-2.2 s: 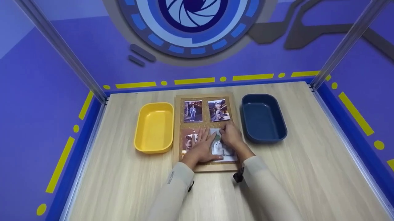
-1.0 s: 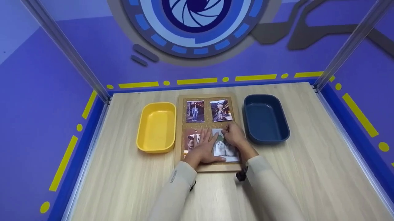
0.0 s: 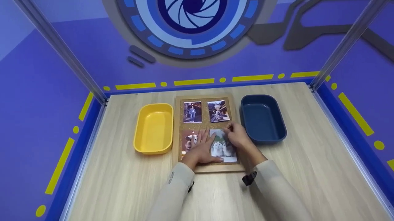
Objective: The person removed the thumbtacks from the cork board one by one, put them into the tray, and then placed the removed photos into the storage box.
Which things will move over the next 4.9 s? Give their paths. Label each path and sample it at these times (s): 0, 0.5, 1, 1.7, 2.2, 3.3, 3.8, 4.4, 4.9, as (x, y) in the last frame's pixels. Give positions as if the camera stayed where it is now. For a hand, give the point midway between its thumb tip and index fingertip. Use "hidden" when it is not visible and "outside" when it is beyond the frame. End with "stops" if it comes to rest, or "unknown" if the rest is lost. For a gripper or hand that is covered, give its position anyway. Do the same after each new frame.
small metal thumbtack: (225, 130) (247, 117) (261, 128) hidden hidden hidden (262, 130) stops
right hand: (227, 132) (250, 119) (264, 129) (267, 132) (267, 132) (239, 127) (229, 138) stops

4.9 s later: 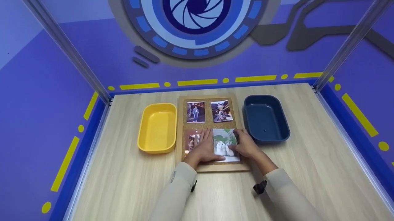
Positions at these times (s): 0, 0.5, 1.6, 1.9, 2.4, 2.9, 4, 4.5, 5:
left hand: (221, 144) (221, 144) (220, 150) (218, 152) (217, 153) (213, 146) (146, 144) stops

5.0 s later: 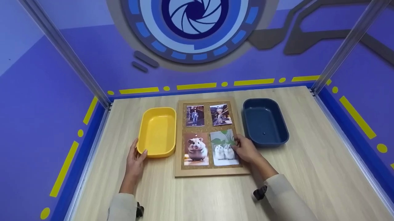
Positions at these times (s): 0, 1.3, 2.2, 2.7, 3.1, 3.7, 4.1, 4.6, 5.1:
photo of two white hamsters: (224, 147) (223, 143) (188, 137) (174, 136) (167, 135) (164, 138) stops
right hand: (234, 145) (235, 140) (197, 132) (186, 133) (180, 134) (178, 133) (186, 134) (213, 141) (221, 147)

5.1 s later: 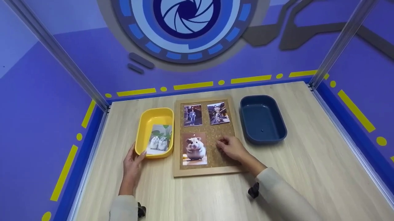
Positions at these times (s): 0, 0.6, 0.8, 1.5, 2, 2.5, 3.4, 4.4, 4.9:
left hand: (142, 148) (151, 156) (159, 162) (190, 153) (195, 152) stops
right hand: (219, 146) (219, 146) (219, 146) (219, 145) (219, 145) (214, 144) (198, 142) (198, 141) (197, 139)

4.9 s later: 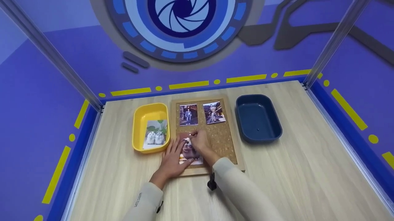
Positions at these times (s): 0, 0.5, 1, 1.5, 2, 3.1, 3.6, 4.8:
small metal thumbtack: (190, 135) (190, 135) (191, 135) (190, 135) (190, 135) (190, 135) (190, 135) (214, 120)
right hand: (193, 139) (193, 138) (192, 137) (193, 137) (193, 138) (193, 137) (193, 138) (217, 124)

